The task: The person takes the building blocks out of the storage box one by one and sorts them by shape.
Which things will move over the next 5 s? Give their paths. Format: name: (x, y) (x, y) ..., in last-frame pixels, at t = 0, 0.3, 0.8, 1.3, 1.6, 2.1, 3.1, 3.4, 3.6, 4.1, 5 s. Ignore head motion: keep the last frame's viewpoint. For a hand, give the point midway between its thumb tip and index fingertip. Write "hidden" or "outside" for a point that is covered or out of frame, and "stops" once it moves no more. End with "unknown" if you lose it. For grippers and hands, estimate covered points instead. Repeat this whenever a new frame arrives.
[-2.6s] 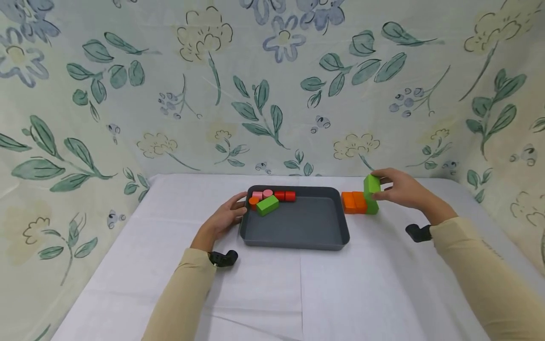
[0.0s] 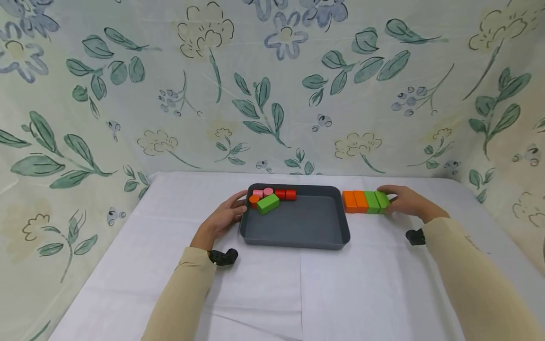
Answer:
green rectangular block: (268, 204) (268, 204) (268, 204) (268, 204) (268, 204) (267, 203) (262, 206) (268, 207) (269, 209) (270, 209) (312, 199)
right hand: (386, 202) (386, 202) (368, 180) (323, 185) (301, 193) (274, 201) (265, 205) (270, 206) (271, 207) (272, 208) (314, 197)

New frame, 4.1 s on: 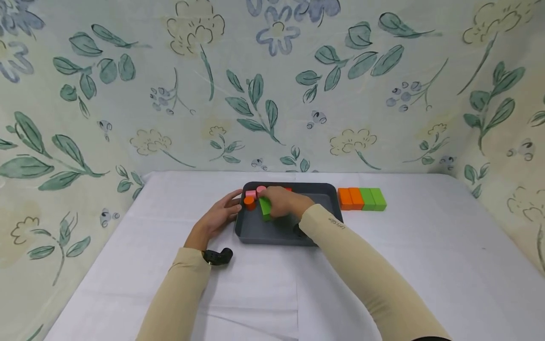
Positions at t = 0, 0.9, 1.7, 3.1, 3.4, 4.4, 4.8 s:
green rectangular block: (266, 207) (306, 197) (352, 191) (401, 193) (400, 197) (390, 197) (388, 197)
right hand: (268, 207) (309, 196) (356, 190) (406, 194) (405, 198) (398, 199) (394, 198)

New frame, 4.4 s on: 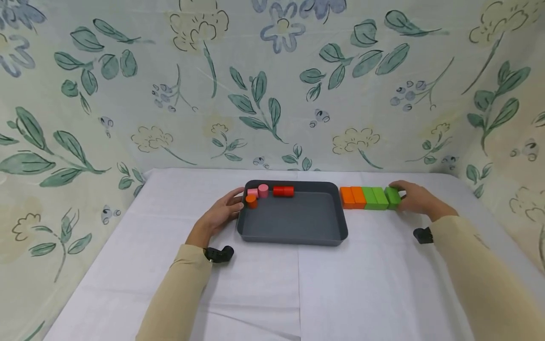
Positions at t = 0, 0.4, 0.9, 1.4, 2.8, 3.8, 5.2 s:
red cylinder block: (289, 191) (289, 191) (289, 191) (289, 191) (288, 196) (297, 187) (370, 198)
right hand: (401, 199) (396, 198) (395, 196) (355, 177) (293, 199) (300, 190) (371, 201)

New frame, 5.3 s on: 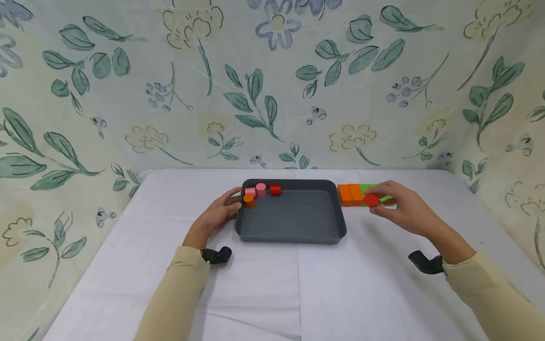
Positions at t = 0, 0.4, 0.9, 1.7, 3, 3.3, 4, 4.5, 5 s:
red cylinder block: (371, 201) (367, 216) (358, 217) (351, 217) stops
right hand: (373, 204) (370, 218) (361, 220) (356, 219) (364, 208) (334, 195) (276, 195) (274, 193) (286, 189)

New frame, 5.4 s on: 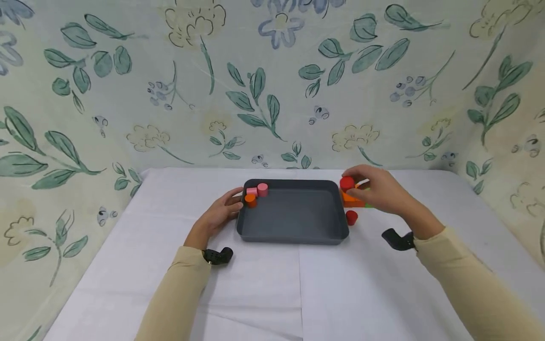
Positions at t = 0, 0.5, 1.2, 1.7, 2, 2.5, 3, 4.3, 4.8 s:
red cylinder block: (347, 184) (380, 211) (370, 218) (368, 218) (367, 218) (363, 218) stops
right hand: (350, 186) (381, 213) (372, 220) (370, 218) (370, 218) (367, 218) (369, 218) (276, 192) (256, 197)

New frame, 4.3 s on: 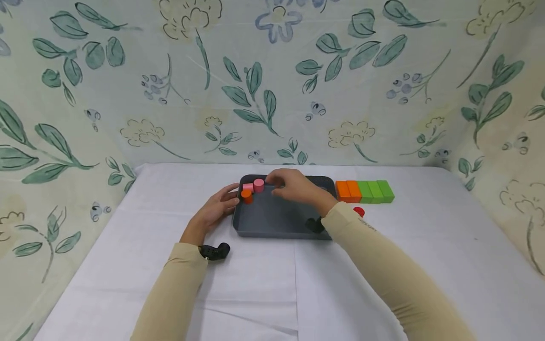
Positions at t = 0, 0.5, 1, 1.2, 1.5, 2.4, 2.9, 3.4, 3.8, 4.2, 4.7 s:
orange cylinder block: (246, 195) (246, 195) (245, 196) (248, 194) (273, 177) (380, 189) (390, 203) (382, 209) (376, 213) (370, 213) (370, 213)
right hand: (273, 188) (252, 193) (247, 199) (250, 197) (276, 180) (382, 189) (392, 203) (384, 210) (378, 213) (372, 214) (372, 195)

